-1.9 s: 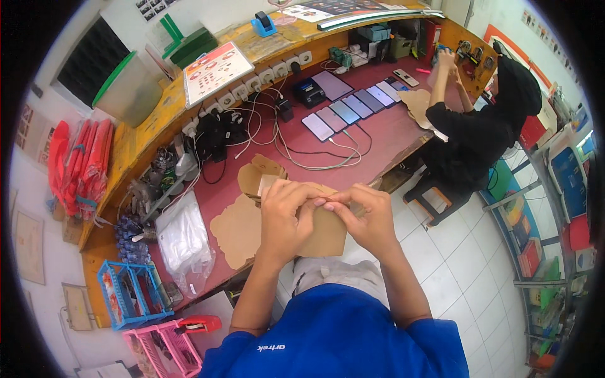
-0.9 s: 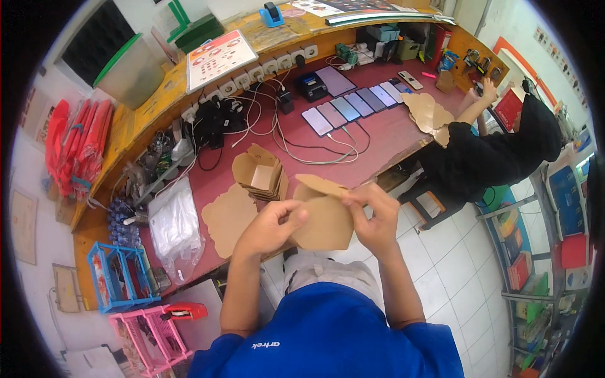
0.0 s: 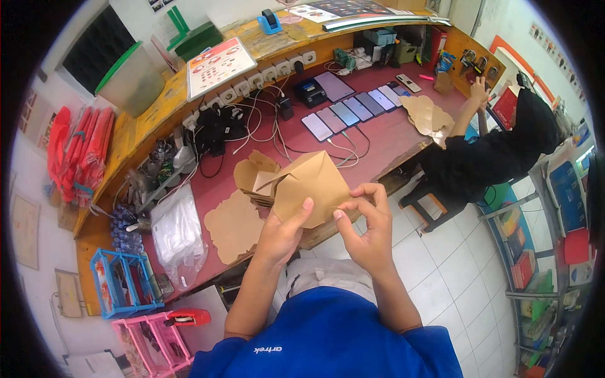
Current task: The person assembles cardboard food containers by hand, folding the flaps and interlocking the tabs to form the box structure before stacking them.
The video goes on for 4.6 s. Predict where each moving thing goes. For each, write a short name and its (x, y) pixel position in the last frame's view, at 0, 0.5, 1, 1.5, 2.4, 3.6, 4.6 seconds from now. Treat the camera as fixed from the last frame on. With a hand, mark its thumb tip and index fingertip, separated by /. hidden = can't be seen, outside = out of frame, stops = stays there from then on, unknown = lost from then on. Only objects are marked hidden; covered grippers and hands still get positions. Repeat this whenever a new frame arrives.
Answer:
folded brown cardboard food box: (308, 189) (313, 187) (310, 186) (304, 187) (310, 190) (319, 195) (314, 187)
left hand: (308, 200)/(308, 180) (311, 202)/(314, 182) (311, 205)/(312, 184) (308, 208)/(307, 187) (317, 208)/(318, 194) (322, 213)/(325, 203) (321, 204)/(324, 193)
right hand: (339, 215)/(342, 210) (342, 210)/(342, 209) (340, 210)/(343, 206) (335, 212)/(338, 209) (342, 207)/(344, 203) (341, 207)/(355, 211) (338, 204)/(354, 204)

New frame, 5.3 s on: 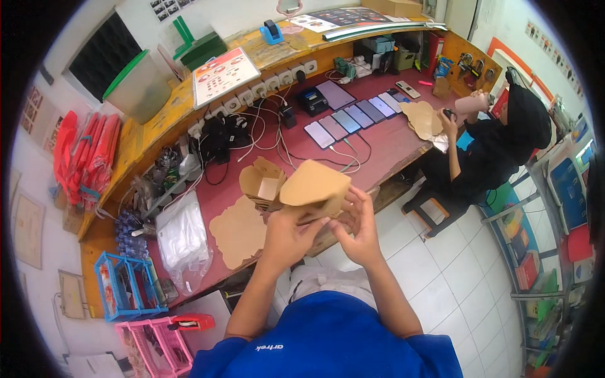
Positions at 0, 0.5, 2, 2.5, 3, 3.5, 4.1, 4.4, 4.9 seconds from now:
folded brown cardboard food box: (315, 190) (347, 209) (360, 206) (341, 212) (347, 206) (332, 235) (253, 174) (259, 168) (266, 179)
left hand: (322, 219)/(323, 207) (331, 263)/(334, 230) (343, 238)/(329, 200) (307, 236)/(324, 178) (316, 227)/(331, 201) (302, 254)/(302, 216) (238, 207)/(230, 154) (243, 193)/(246, 150) (249, 189)/(251, 160)
right hand: (331, 225)/(352, 184) (373, 209)/(368, 196) (363, 239)/(358, 191) (368, 231)/(343, 193) (371, 225)/(343, 193) (346, 259)/(333, 229) (262, 202)/(269, 152) (262, 191)/(277, 152) (272, 204)/(289, 166)

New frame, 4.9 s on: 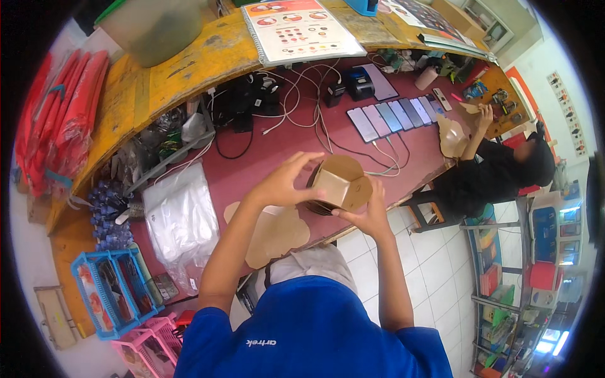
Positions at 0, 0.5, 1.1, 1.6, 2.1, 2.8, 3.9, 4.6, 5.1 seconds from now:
flat die-cut cardboard blank: (269, 231) (269, 231) (269, 231) (269, 231) (261, 221) (262, 220) (243, 229) (214, 201) (218, 178)
left hand: (322, 196)/(323, 156) (323, 162)/(320, 159) (301, 167)/(297, 155) (266, 244)/(259, 229) (250, 250)/(241, 243) (249, 250)/(239, 250) (224, 260)/(218, 248) (189, 233)/(187, 205) (233, 231)/(217, 213)
right hand: (337, 213)/(364, 173) (358, 179)/(368, 161) (359, 190)/(370, 169) (287, 224)/(283, 220) (286, 235)/(292, 221) (294, 235)/(301, 223) (267, 198)/(266, 171) (261, 251)/(241, 250) (248, 224)/(247, 176)

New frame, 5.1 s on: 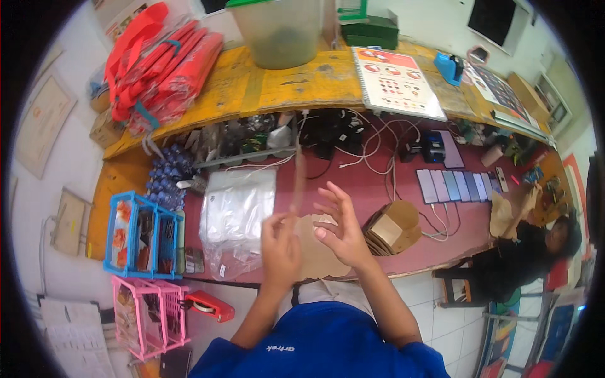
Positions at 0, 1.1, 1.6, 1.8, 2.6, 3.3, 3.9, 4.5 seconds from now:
flat die-cut cardboard blank: (299, 184) (304, 248) (311, 247) (311, 247) (312, 244) (315, 244) (313, 247) (310, 246)
left hand: (294, 233)/(287, 212) (280, 260)/(276, 250) (291, 258)/(282, 249) (290, 254)/(282, 249) (288, 260)/(280, 257) (283, 265)/(278, 264) (288, 272)/(281, 273) (287, 263)/(280, 261)
right hand: (314, 228)/(326, 191) (330, 263)/(347, 243) (342, 256)/(349, 249) (345, 254)/(351, 250) (343, 255)/(351, 250) (342, 264)/(347, 261) stops

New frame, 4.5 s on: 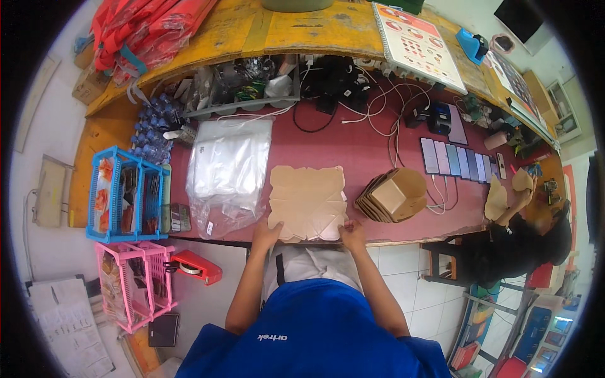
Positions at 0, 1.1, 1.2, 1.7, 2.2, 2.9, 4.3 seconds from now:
left hand: (280, 220)/(272, 217) (279, 232)/(278, 227) (277, 233)/(276, 225) (275, 202)/(275, 196) (287, 197)/(285, 192) (285, 207)/(284, 198) (302, 237)/(304, 224)
right hand: (337, 226)/(344, 223) (333, 224)/(333, 214) (333, 223)/(334, 213) (335, 206)/(333, 201) (337, 205)/(342, 197) (333, 221)/(340, 205) (326, 237)/(318, 228)

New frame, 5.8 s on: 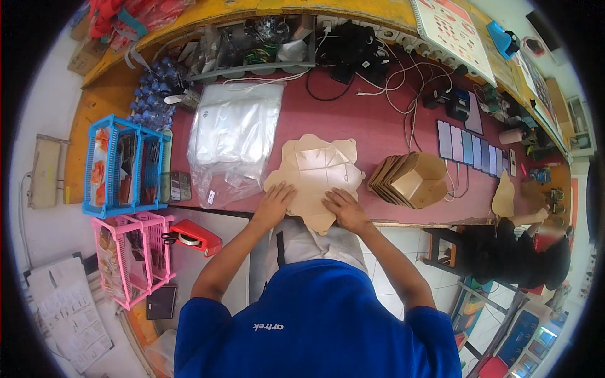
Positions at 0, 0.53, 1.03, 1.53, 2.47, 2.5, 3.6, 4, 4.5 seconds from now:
left hand: (285, 206)/(295, 190) (285, 205)/(295, 190) (284, 206)/(295, 188) (285, 207)/(295, 189) (307, 204)/(307, 194) (307, 201)/(306, 193) (300, 203)/(303, 195) (282, 203)/(293, 192) (270, 195)/(279, 194)
right hand: (336, 213)/(325, 200) (336, 213)/(324, 200) (334, 212)/(322, 198) (334, 212)/(322, 198) (325, 203)/(325, 193) (324, 200)/(325, 191) (327, 207)/(323, 198) (300, 211)/(298, 198) (338, 212)/(324, 197)

